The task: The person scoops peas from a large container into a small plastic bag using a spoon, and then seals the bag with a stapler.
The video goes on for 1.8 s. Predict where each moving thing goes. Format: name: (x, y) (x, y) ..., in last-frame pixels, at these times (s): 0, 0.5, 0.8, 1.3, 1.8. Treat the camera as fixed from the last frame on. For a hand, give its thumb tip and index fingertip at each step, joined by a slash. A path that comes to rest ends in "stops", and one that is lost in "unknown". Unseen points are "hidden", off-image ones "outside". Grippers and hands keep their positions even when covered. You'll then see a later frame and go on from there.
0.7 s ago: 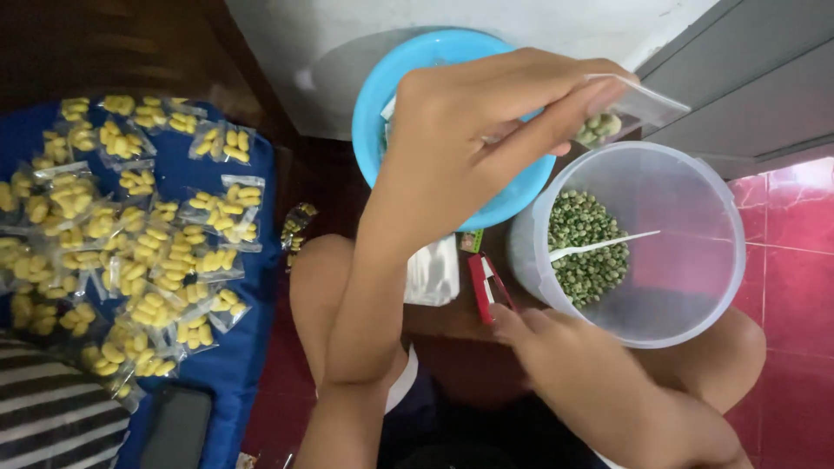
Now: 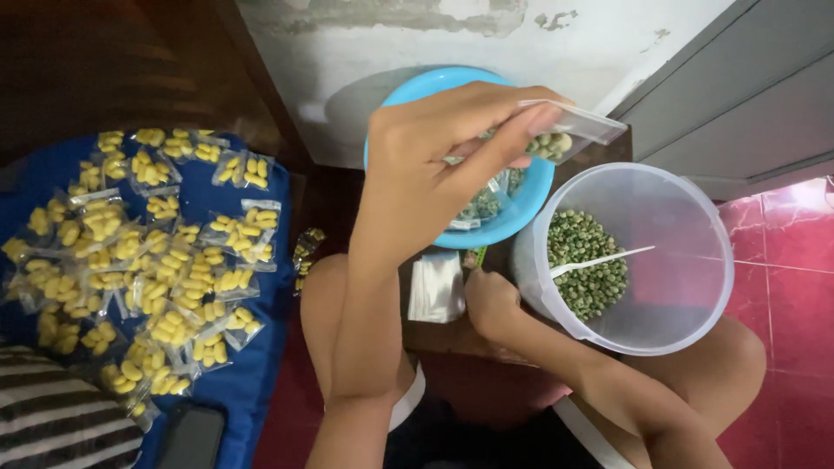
small clear plastic bag of green peas: (563, 133) (554, 123) (611, 155) (720, 239) (800, 247)
red stapler: (517, 311) (540, 322) (771, 259) outside outside
left hand: (537, 123)/(558, 118) (529, 115)/(546, 105) (588, 145)/(607, 132) (719, 247)/(738, 221) (775, 251)/(793, 236)
right hand: (487, 292)/(482, 283) (559, 359)/(548, 278) (730, 311)/(722, 221) outside outside

